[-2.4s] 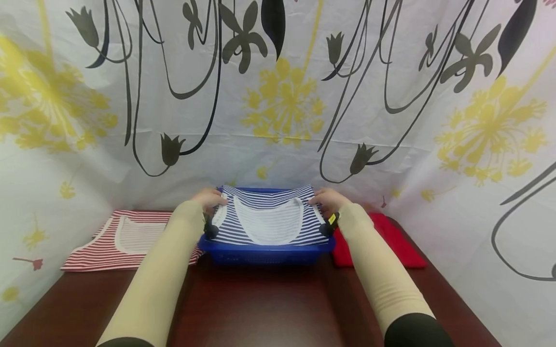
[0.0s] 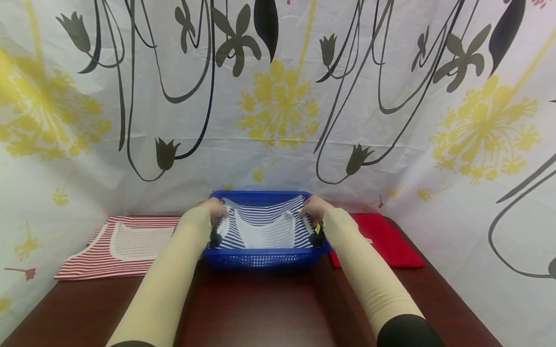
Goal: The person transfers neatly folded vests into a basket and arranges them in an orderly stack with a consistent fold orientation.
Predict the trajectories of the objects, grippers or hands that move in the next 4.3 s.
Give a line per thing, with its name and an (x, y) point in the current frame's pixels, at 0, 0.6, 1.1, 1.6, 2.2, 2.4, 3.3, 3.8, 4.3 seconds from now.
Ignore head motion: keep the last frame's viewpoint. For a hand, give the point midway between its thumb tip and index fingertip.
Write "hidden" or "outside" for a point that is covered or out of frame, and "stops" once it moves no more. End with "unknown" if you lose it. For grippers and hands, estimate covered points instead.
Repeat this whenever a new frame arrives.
left hand: (232, 215) (232, 217) (231, 214) (232, 215) (239, 209) (243, 208) (245, 202) (244, 204) (241, 199)
right hand: (307, 212) (306, 216) (306, 216) (306, 218) (307, 217) (307, 214) (297, 214) (295, 218) (292, 212)

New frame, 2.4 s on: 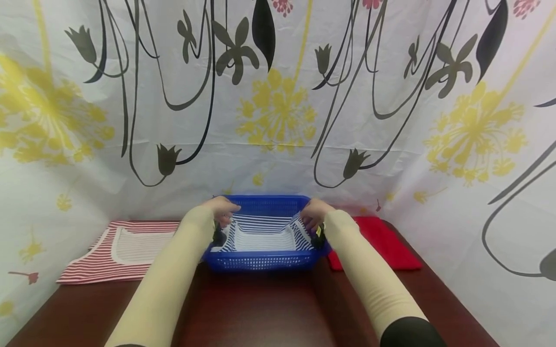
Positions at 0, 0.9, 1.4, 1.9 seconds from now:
right hand: (305, 217) (296, 217) (293, 221) (291, 215)

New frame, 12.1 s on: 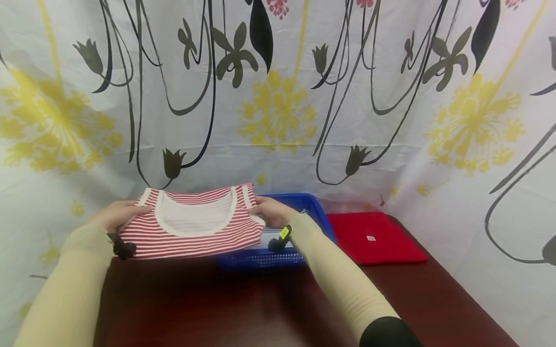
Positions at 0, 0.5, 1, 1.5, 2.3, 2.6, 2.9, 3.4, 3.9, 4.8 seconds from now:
red and white striped vest: (193, 225) (210, 218) (226, 215) (240, 213) (257, 215) (262, 214) (265, 216) (266, 219) (267, 223) (268, 226)
left hand: (150, 205) (171, 200) (190, 196) (204, 192) (224, 192) (229, 192) (231, 193) (235, 198) (238, 203) (241, 209)
right hand: (248, 206) (264, 201) (280, 199) (294, 197) (311, 199) (316, 198) (318, 199) (316, 202) (315, 206) (312, 210)

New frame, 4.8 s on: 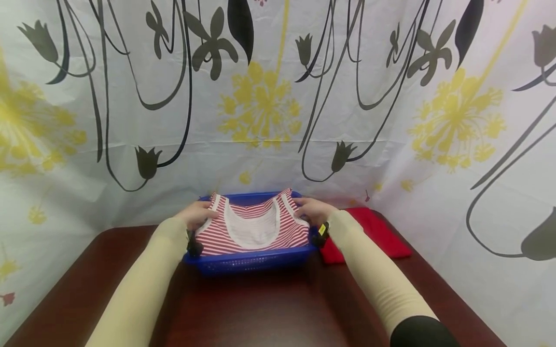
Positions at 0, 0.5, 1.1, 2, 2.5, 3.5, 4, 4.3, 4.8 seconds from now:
right hand: (298, 208) (298, 212) (297, 213) (296, 216) (298, 213) (285, 219) (285, 222) (284, 223) (290, 214)

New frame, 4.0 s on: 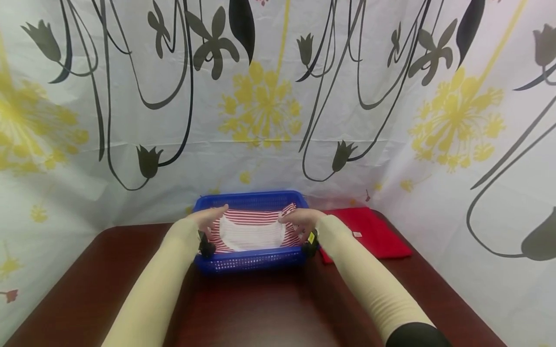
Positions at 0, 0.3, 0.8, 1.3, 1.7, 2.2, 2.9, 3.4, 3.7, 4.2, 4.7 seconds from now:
solid red folded vest: (363, 233) (363, 233) (363, 233) (363, 233) (363, 233) (363, 233) (363, 233) (367, 229) (370, 235) (376, 241) (382, 247)
left hand: (230, 210) (230, 210) (234, 207) (293, 185) (349, 198) (342, 222) (333, 228) (331, 227) (326, 226) (329, 231) (344, 242)
right hand: (286, 221) (285, 223) (290, 214) (337, 188) (376, 201) (388, 221) (387, 227) (392, 229) (396, 230) (400, 235) (400, 240)

